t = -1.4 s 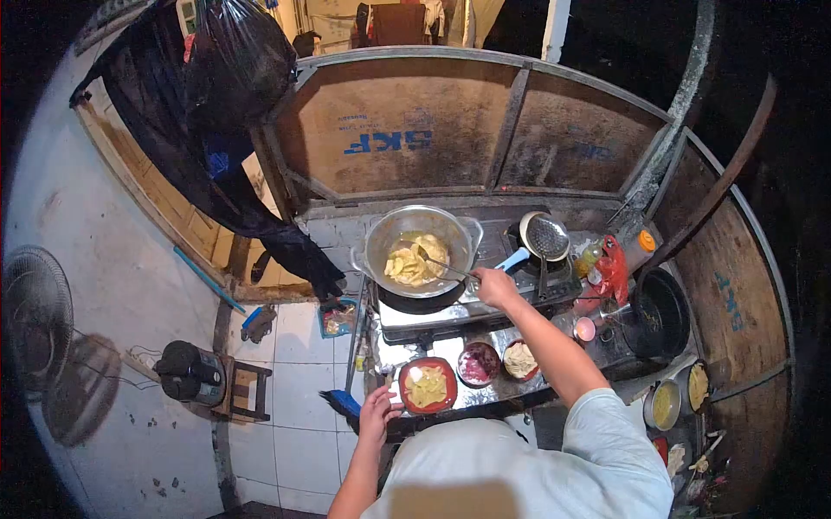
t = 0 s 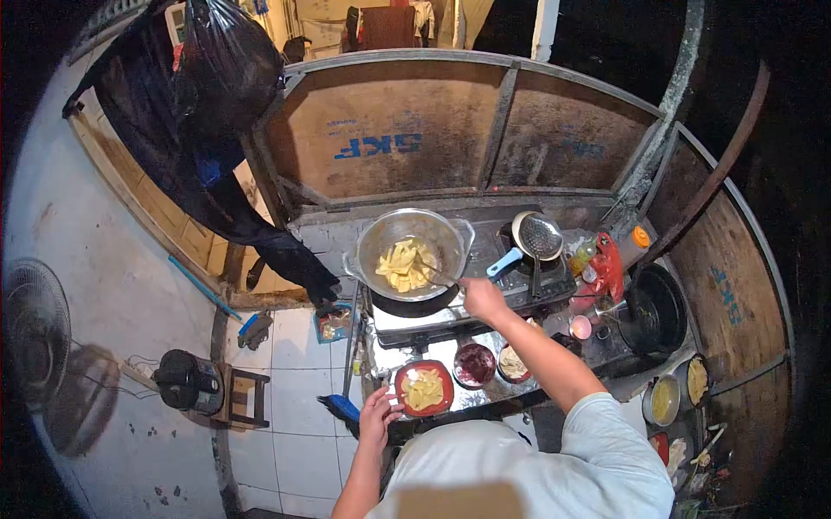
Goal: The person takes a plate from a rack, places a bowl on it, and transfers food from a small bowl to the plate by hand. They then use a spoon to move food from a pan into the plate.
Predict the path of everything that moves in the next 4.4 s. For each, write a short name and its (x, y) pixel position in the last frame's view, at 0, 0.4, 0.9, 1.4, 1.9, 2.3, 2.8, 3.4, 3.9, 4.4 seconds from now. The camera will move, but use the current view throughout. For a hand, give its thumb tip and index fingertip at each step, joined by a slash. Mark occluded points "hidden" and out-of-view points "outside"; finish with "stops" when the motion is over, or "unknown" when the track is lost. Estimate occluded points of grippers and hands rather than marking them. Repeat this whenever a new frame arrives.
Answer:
metal spatula: (438, 272) (465, 274) (441, 257) (444, 261) (436, 261) (442, 264) (531, 260) (536, 275) hidden hidden
left hand: (387, 402)/(386, 389) (393, 396)/(392, 386) (387, 399)/(386, 388) (387, 401)/(385, 389) (387, 402)/(385, 390) (385, 403)/(384, 390) (412, 411)/(407, 406) (489, 449)/(485, 449) outside outside
right hand: (473, 298)/(461, 283) (499, 303)/(486, 283) (477, 294)/(476, 285) (474, 294)/(474, 285) (463, 293)/(463, 287) (468, 296)/(464, 286) (542, 287)/(539, 276) (555, 283)/(553, 278) (489, 392)/(489, 394) outside

